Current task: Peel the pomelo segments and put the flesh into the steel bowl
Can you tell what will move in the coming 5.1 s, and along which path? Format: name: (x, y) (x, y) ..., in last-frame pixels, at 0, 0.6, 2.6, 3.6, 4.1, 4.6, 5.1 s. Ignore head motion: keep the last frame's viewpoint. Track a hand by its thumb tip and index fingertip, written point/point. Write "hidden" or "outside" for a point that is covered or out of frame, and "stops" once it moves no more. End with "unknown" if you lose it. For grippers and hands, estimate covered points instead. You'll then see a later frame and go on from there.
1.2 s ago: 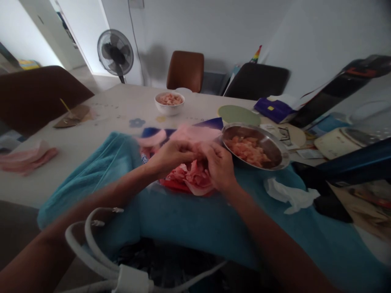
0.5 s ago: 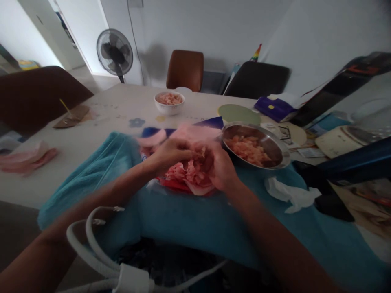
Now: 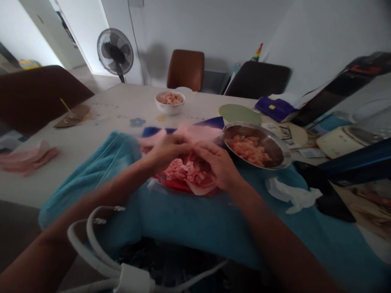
pink pomelo segment: (191, 151) (197, 151) (194, 151) (197, 149) (201, 149) (195, 149) (198, 148)
left hand: (194, 149)/(191, 152) (197, 153)/(193, 155) (201, 150)/(195, 151) (197, 153)/(192, 153) (201, 156)/(194, 157) (199, 149)/(190, 149) (198, 148)/(191, 149)
right hand: (194, 147)/(195, 152) (198, 144)/(200, 150) (249, 126)/(242, 129) (199, 150)/(200, 151) (205, 142)/(210, 144) (243, 125)/(240, 123) (212, 139)/(209, 137)

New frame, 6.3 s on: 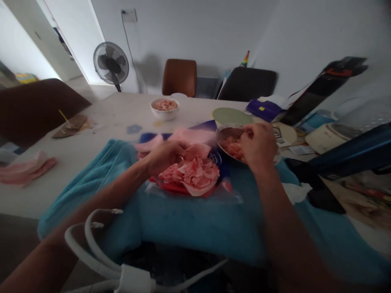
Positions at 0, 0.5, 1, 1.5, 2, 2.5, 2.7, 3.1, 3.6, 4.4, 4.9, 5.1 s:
left hand: (189, 153)/(189, 150) (193, 153)/(194, 145) (187, 152)/(193, 143) (195, 151)/(191, 148) (192, 150)/(191, 145) (187, 142)/(188, 144) (187, 140)/(188, 145) (188, 140)/(187, 147) (191, 145)/(189, 145) (190, 151)/(196, 148) (192, 154)/(199, 150) (196, 153)/(196, 149)
right hand: (244, 132)/(240, 131) (202, 144)/(199, 142) (190, 150)/(188, 153) (198, 152)/(196, 155) (203, 149)/(200, 150) (198, 147)/(195, 151) (197, 146)/(197, 154) (196, 149)/(188, 143) (195, 149)/(192, 148) (196, 150)/(191, 150) (200, 153)/(200, 153) (200, 153)/(202, 156)

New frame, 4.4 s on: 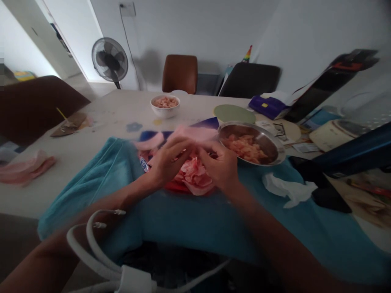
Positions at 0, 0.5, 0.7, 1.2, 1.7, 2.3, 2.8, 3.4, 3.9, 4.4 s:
pink pomelo segment: (195, 150) (198, 150) (198, 150) (195, 148) (191, 149) (192, 148) (203, 148) (195, 147) (195, 145) (194, 148)
left hand: (192, 150)/(198, 147) (194, 153)/(201, 149) (198, 151)/(198, 148) (192, 148)/(190, 142) (188, 142)/(190, 145) (187, 144)/(191, 146) (178, 129)/(191, 136) (197, 153)/(196, 138) (195, 149)/(194, 138) (196, 150)/(196, 144)
right hand: (198, 148)/(193, 148) (202, 151)/(202, 152) (202, 152)/(204, 154) (201, 143)/(204, 151) (200, 145)/(197, 141) (200, 142)/(202, 139) (206, 137)/(204, 138) (197, 141)/(198, 148) (206, 141)/(203, 142) (200, 149)/(192, 149)

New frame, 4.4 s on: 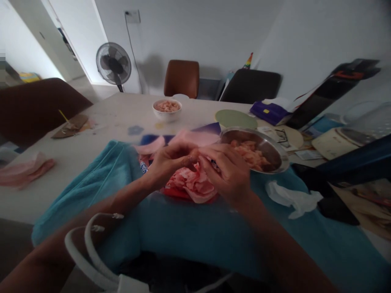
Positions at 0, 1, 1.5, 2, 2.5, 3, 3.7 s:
left hand: (198, 156)/(199, 150) (198, 156)/(203, 153) (198, 156)/(197, 154) (200, 163)/(194, 154) (202, 165)/(197, 160) stops
right hand: (203, 155)/(194, 155) (214, 149)/(211, 157) (206, 153)/(201, 153) (205, 157)/(196, 158) (207, 162)/(204, 166) (203, 158)/(196, 159) (207, 165)/(206, 167)

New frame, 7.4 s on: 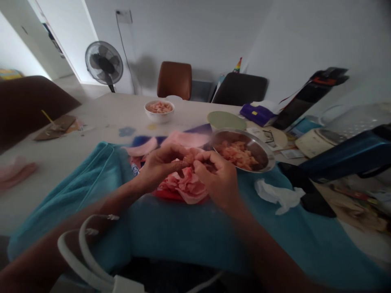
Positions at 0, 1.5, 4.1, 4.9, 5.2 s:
left hand: (191, 163)/(187, 158) (189, 158)/(191, 161) (185, 157)/(185, 159) (188, 159)/(188, 159) (189, 162)/(190, 159)

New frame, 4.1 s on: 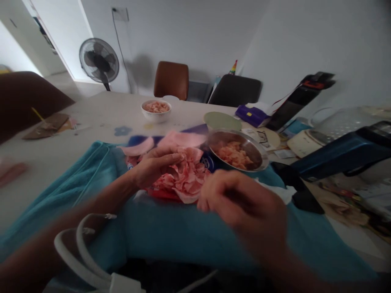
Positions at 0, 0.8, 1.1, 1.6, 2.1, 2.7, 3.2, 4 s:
pink pomelo segment: (182, 155) (184, 157) (185, 157) (187, 165) (186, 157) (185, 165) (185, 165) (186, 157)
left hand: (182, 157)/(182, 158) (185, 159)/(184, 158) (186, 161)/(186, 159) (190, 165)/(184, 164) (189, 162)/(190, 162) (189, 166)/(186, 164) (186, 168)/(185, 166) (188, 160)/(189, 159)

